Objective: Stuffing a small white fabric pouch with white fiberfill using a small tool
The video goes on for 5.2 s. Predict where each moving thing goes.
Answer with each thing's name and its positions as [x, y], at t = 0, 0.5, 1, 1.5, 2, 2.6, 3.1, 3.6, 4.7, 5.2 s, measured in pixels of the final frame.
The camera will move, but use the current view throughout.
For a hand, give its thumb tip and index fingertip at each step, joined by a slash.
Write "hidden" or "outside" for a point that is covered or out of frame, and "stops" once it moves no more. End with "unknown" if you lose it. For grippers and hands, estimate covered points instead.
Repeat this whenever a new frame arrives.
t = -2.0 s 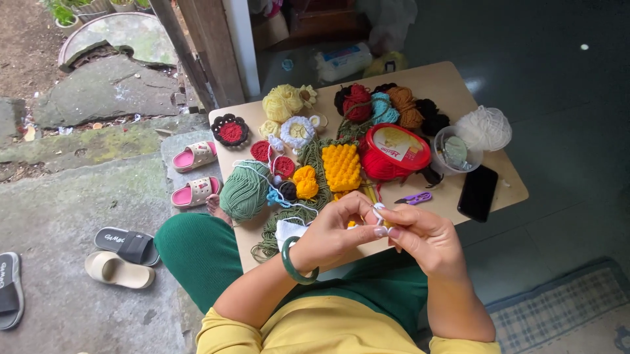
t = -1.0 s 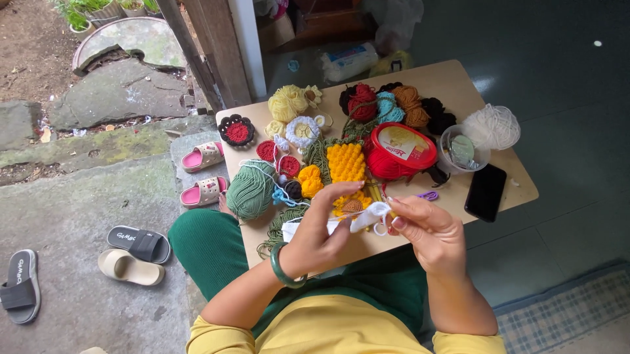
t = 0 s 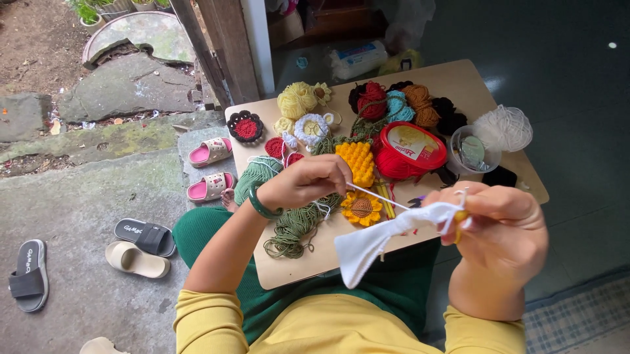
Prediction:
white fabric piece with crocheted edge: [379, 237] [337, 182] [388, 149] [373, 212] [368, 237] [370, 236] [379, 227] [342, 265] [336, 267] [335, 269]
yellow-handled crochet hook: [459, 218] [432, 122] [446, 94] [433, 182] [399, 194] [402, 200] [397, 225] [372, 211] [378, 226] hidden
white yarn strand: [376, 196] [370, 174] [346, 215] [340, 171] [370, 192] [373, 185] [374, 197] [351, 186] [357, 202] [358, 203]
left hand: [340, 187]/[342, 194] [350, 213]/[358, 204] [282, 249]/[294, 252] [284, 204]/[275, 182] [377, 197]/[379, 190] [363, 198]/[380, 187] [384, 232]/[389, 188] [356, 215]/[356, 174] [358, 224]/[364, 193] [357, 227]/[366, 195]
right hand: [468, 227]/[473, 206] [440, 125]/[454, 82] [452, 90]/[453, 58] [439, 182]/[431, 158] [396, 196]/[390, 179] [406, 205]/[402, 189] [399, 233]/[397, 208] [376, 217]/[372, 202] [387, 236]/[370, 223] [390, 238]/[370, 226]

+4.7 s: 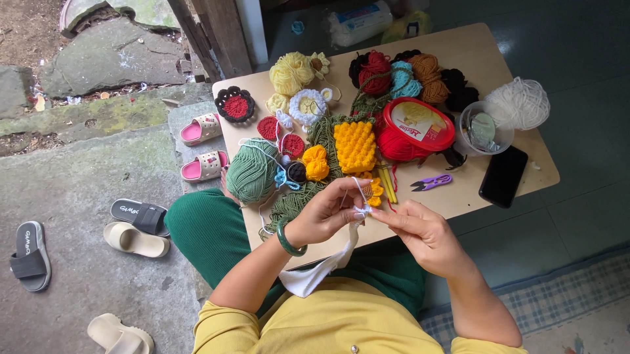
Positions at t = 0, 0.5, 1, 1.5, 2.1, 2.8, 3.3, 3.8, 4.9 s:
white fabric piece with crocheted edge: [337, 259] [336, 260] [336, 261] [337, 261] [343, 258] [344, 258] [339, 258] [343, 262] [349, 252]
yellow-handled crochet hook: [382, 215] hidden hidden hidden [387, 220] [391, 215] [390, 219] [404, 224] [401, 221]
white yarn strand: [359, 189] [361, 191] [364, 191] [368, 193] [366, 183] [371, 188] [375, 184] [371, 189] [374, 195]
left hand: [360, 213]/[368, 180] [360, 216]/[370, 181] [364, 217]/[375, 183] [368, 218]/[376, 189] [375, 211]/[371, 172] [370, 213]/[376, 178] [385, 215]/[385, 178] [371, 217]/[375, 178] [366, 220]/[382, 188]
right hand: [391, 225]/[373, 213] [395, 228]/[373, 216] [394, 231]/[376, 217] [394, 231]/[377, 216] [388, 216]/[384, 203] [402, 227]/[387, 213] [392, 218]/[386, 194] [397, 225]/[395, 211] [404, 227]/[397, 221]

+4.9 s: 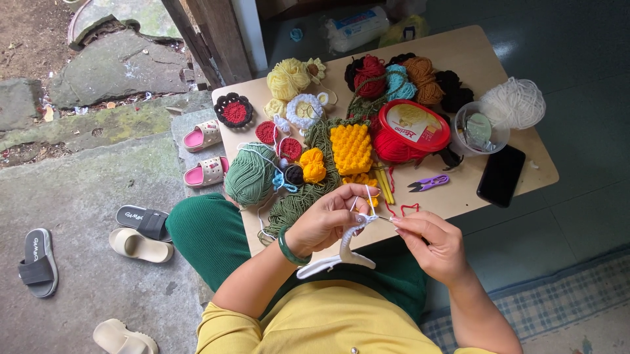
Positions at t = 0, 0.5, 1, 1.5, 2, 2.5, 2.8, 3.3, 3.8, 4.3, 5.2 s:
white fabric piece with crocheted edge: [345, 254] [346, 254] [354, 250] [352, 251] [354, 251] [355, 251] [360, 248] [352, 254] stops
yellow-handled crochet hook: [396, 222] [402, 236] [381, 224] [383, 226] [385, 227] [386, 229] [385, 222] [385, 227] [386, 231] [403, 228] [394, 233]
left hand: [361, 221]/[377, 190] [364, 229]/[379, 199] [366, 232]/[374, 193] [367, 232]/[378, 199] [370, 227]/[378, 201] [373, 224]/[377, 195] [376, 221]/[373, 183] [368, 220]/[374, 189] [377, 219]/[379, 187] [372, 222]/[375, 188] [374, 230]/[384, 200]
right hand: [399, 229]/[392, 222] [406, 238]/[397, 227] [396, 234]/[380, 225] [406, 239]/[381, 225] [395, 239]/[381, 223] [389, 237]/[380, 222] [388, 224]/[383, 213] [400, 233]/[381, 220] [389, 222]/[381, 208] [396, 229]/[398, 215] [398, 237]/[386, 216]

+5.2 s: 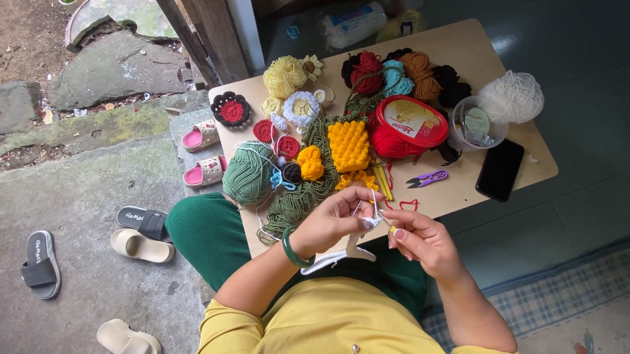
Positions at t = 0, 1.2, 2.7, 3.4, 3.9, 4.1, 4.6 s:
right hand: [396, 233]/[384, 212] [393, 236]/[380, 219] [387, 225]/[382, 212] [393, 231]/[381, 215] [393, 227]/[397, 211] [395, 226]/[397, 217] [403, 235]/[396, 231]

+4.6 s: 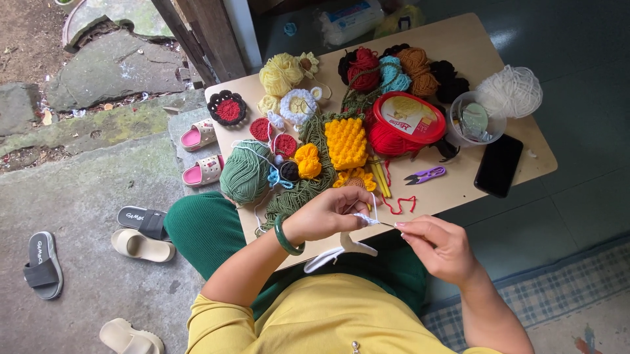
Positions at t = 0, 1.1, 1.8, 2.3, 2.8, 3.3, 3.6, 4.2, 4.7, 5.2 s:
white fabric piece with crocheted edge: [345, 247] [369, 243] [366, 233] [356, 243] [373, 234] [354, 245] [347, 245] [347, 247] [347, 247] [363, 250]
yellow-handled crochet hook: [396, 227] [382, 217] [385, 221] [389, 224] [392, 226] [398, 223] [392, 220] [400, 231] [401, 234] [395, 233]
left hand: [366, 224]/[379, 204] [370, 217]/[378, 207] [380, 221]/[385, 202] [375, 215]/[378, 189] [379, 219]/[383, 202] [373, 224]/[378, 197] [368, 222]/[375, 197] [369, 225]/[380, 206] [371, 229]/[381, 211] [385, 244]/[393, 209]
right hand: [401, 232]/[395, 228] [405, 231]/[385, 216] [389, 224]/[384, 208] [399, 227]/[382, 213] [397, 223]/[389, 207] [393, 227]/[391, 215] [397, 227]/[391, 219] [399, 234]/[392, 229] [405, 238]/[397, 230] [398, 239]/[389, 227]

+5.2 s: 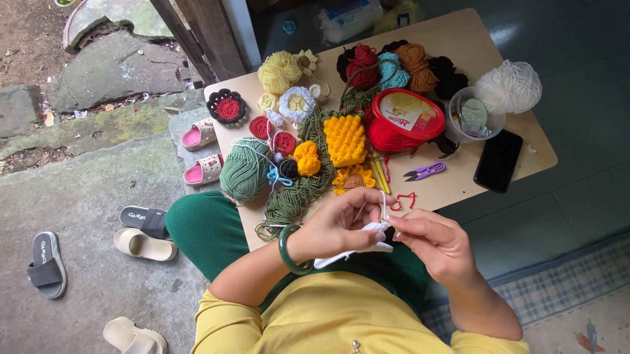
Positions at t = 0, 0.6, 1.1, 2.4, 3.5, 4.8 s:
white fabric piece with crocheted edge: [362, 246] [339, 219] [319, 243] [316, 231] [305, 226] [314, 249]
yellow-handled crochet hook: [394, 228] [389, 212] [385, 200] [384, 213] [386, 216] [403, 222]
white yarn strand: [384, 204] [357, 185] [371, 172] [366, 182] [371, 184] [374, 188]
left hand: [384, 240]/[391, 204] [366, 212]/[370, 183] [372, 202]/[378, 164] [373, 202]/[379, 181] [377, 207]/[384, 178] [366, 211]/[380, 185]
right hand: [397, 235]/[388, 222] [378, 215]/[367, 208] [397, 205]/[381, 193] [387, 209]/[380, 198] [390, 211]/[384, 199] [398, 224]/[392, 218]

